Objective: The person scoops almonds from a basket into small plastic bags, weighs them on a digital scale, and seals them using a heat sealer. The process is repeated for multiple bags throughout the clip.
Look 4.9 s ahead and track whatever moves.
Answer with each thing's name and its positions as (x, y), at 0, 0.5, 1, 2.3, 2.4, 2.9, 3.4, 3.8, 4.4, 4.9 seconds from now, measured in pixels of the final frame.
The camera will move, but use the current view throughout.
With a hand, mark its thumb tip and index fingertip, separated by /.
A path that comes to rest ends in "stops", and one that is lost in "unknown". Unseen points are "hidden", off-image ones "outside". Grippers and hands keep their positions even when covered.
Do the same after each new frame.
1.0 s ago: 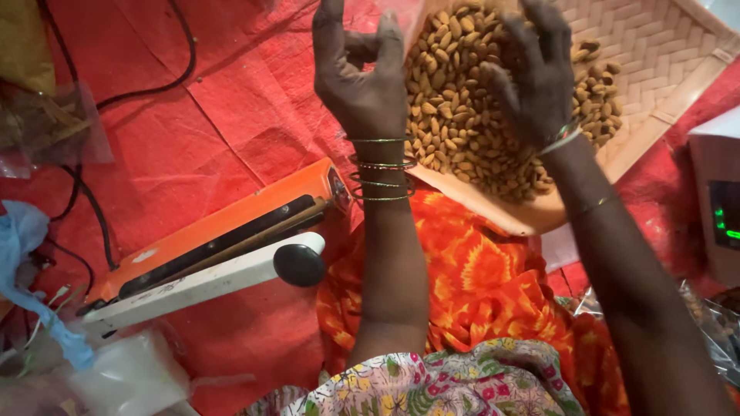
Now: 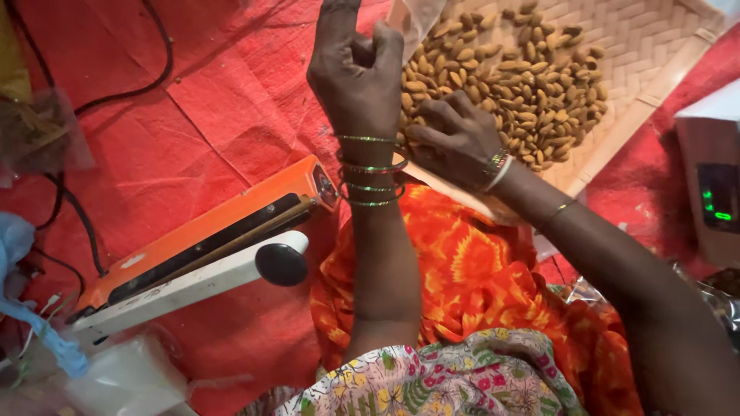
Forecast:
small clear plastic bag: (419, 20) (484, 53) (487, 68) (454, 71) (466, 69) (479, 79) (490, 80) (490, 83) (548, 166) outside
handful of almonds: (430, 122) (543, 119) (616, 70) hidden hidden hidden hidden hidden hidden hidden
handful of almonds: hidden hidden hidden hidden hidden (533, 105) (536, 53) hidden hidden hidden
left hand: (383, 27)/outside (469, 83)/(499, 35) (515, 106)/(531, 79) (431, 103)/(435, 26) (441, 106)/(447, 28) (470, 88)/(487, 33) (479, 99)/(493, 36) (480, 93)/(488, 42) (573, 136)/(599, 112) (507, 87)/(509, 75)
right hand: (412, 146)/(412, 131) (509, 123)/(526, 108) (598, 69)/(620, 67) (395, 129)/(391, 92) (393, 114)/(383, 87) (499, 96)/(515, 87) (570, 32)/(576, 33) (586, 59)/(530, 66) (575, 160)/(554, 146) outside

